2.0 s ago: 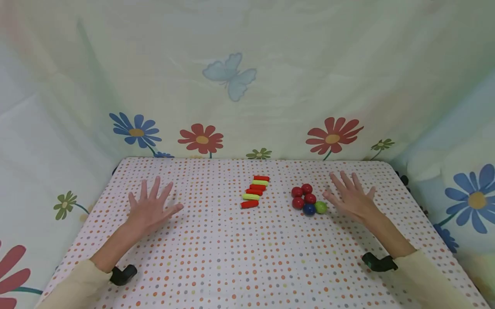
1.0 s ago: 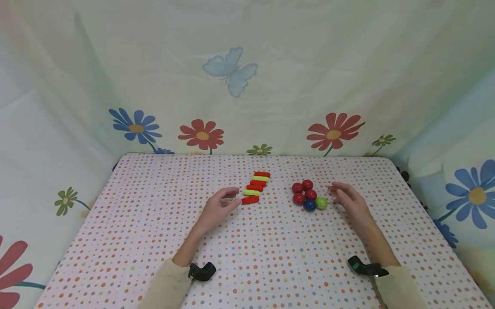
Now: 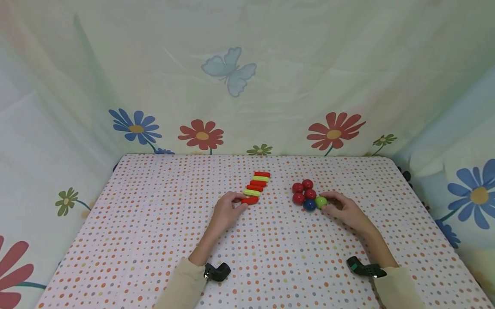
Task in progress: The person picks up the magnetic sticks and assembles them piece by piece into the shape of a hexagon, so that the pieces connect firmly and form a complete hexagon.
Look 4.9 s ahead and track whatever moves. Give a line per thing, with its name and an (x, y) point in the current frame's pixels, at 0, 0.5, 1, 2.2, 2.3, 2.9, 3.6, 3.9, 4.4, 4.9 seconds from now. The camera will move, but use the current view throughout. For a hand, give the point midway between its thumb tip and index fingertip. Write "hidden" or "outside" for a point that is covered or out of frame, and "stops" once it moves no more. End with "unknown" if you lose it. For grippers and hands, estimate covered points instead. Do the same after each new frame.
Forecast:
red magnetic stick: (249, 200) (238, 194) (231, 192) (229, 199) (228, 198) (229, 199) (230, 200) (232, 199) (230, 202) (228, 204)
green magnetic ball: (321, 202) (343, 183) (339, 187) (248, 197) (248, 198) (247, 199) (244, 199) (246, 198) (245, 199) (242, 201)
left hand: (257, 201) (246, 194) (238, 190) (236, 194) (235, 194) (235, 194) (236, 194) (238, 195) (241, 198) (240, 199)
right hand: (332, 200) (353, 181) (349, 183) (259, 194) stops

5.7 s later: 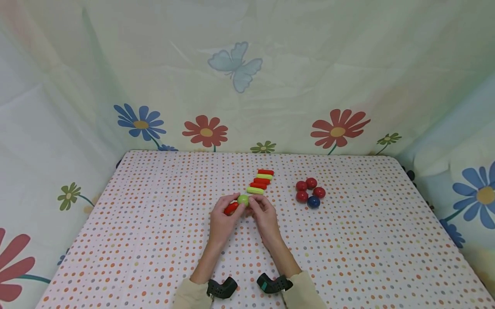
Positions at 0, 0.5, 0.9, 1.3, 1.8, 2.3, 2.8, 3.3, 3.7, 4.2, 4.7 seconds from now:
green magnetic ball: (243, 200) (235, 200) (236, 201) (235, 202) (235, 202) (236, 203) (236, 203) (235, 204) (234, 205) (233, 205) (228, 205)
yellow-green magnetic stick: (255, 191) (255, 191) (251, 190) (251, 191) (252, 198) (254, 197) (251, 201) (250, 202) (246, 203) stops

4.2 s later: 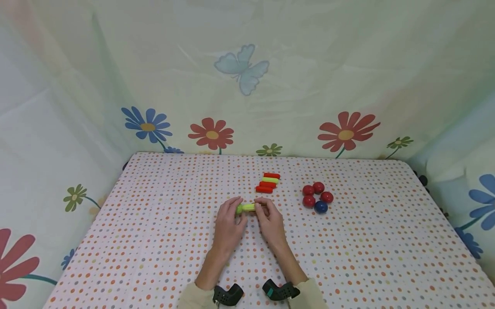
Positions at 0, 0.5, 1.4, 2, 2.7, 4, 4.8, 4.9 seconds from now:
blue magnetic ball: (321, 207) (321, 207) (321, 207) (321, 207) (322, 207) (265, 207) stops
right hand: (266, 202) (269, 200) (289, 199) (332, 201) (329, 207) (277, 207) stops

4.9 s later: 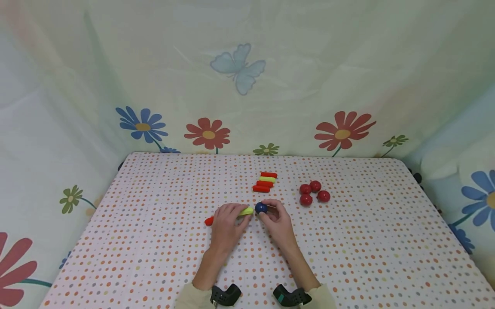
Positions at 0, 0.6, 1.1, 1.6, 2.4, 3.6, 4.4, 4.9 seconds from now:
red magnetic stick: (210, 221) (211, 221) (207, 223) (204, 223) (201, 221) (198, 219) (198, 219) (194, 221)
blue magnetic ball: (261, 208) (260, 208) (254, 209) (250, 209) (246, 213) (245, 215) (245, 215) (240, 213)
right hand: (272, 207) (271, 208) (272, 206) (281, 203) (282, 203) (278, 195) (271, 192) (267, 198)

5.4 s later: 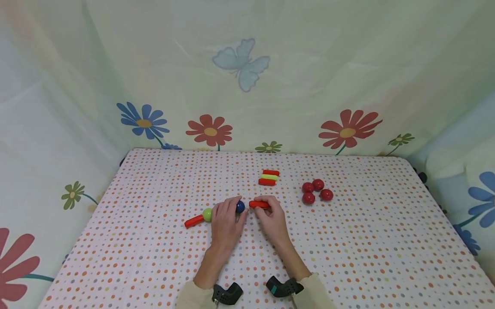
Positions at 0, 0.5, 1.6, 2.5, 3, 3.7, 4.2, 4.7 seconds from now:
red magnetic stick: (194, 221) (194, 222) (195, 222) (187, 227) stops
red magnetic stick: (259, 204) (259, 204) (257, 204) (246, 206) stops
red magnetic ball: (309, 198) (309, 198) (309, 198) (309, 198) (309, 198) (309, 198) (307, 198) (298, 198)
right hand: (266, 203) (267, 203) (265, 202) (274, 198) (276, 197) (320, 191) (315, 194) (306, 196)

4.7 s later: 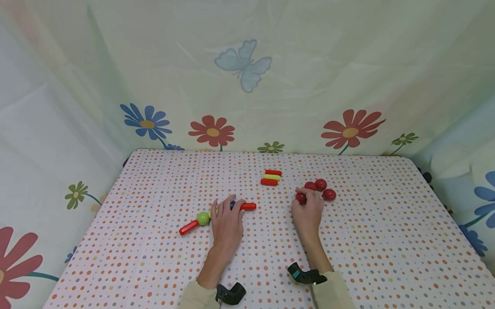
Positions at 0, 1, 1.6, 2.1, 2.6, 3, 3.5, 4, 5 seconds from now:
red magnetic stick: (189, 227) (188, 227) (190, 226) (190, 226) (187, 227) (185, 228) (183, 227) (182, 229) (179, 230)
green magnetic ball: (203, 219) (202, 219) (205, 217) (205, 218) (202, 218) (200, 219) (199, 220) (196, 221) (194, 220)
blue magnetic ball: (234, 204) (233, 204) (235, 204) (235, 204) (234, 206) (233, 206) hidden hidden (220, 208)
red magnetic ball: (301, 198) (269, 207) (268, 207) (265, 207) (261, 207) (259, 206) (259, 209) (256, 208) (253, 206)
right hand: (309, 196) (275, 206) (273, 206) (272, 207) (274, 205) (275, 203) (278, 201) (282, 196) (279, 190)

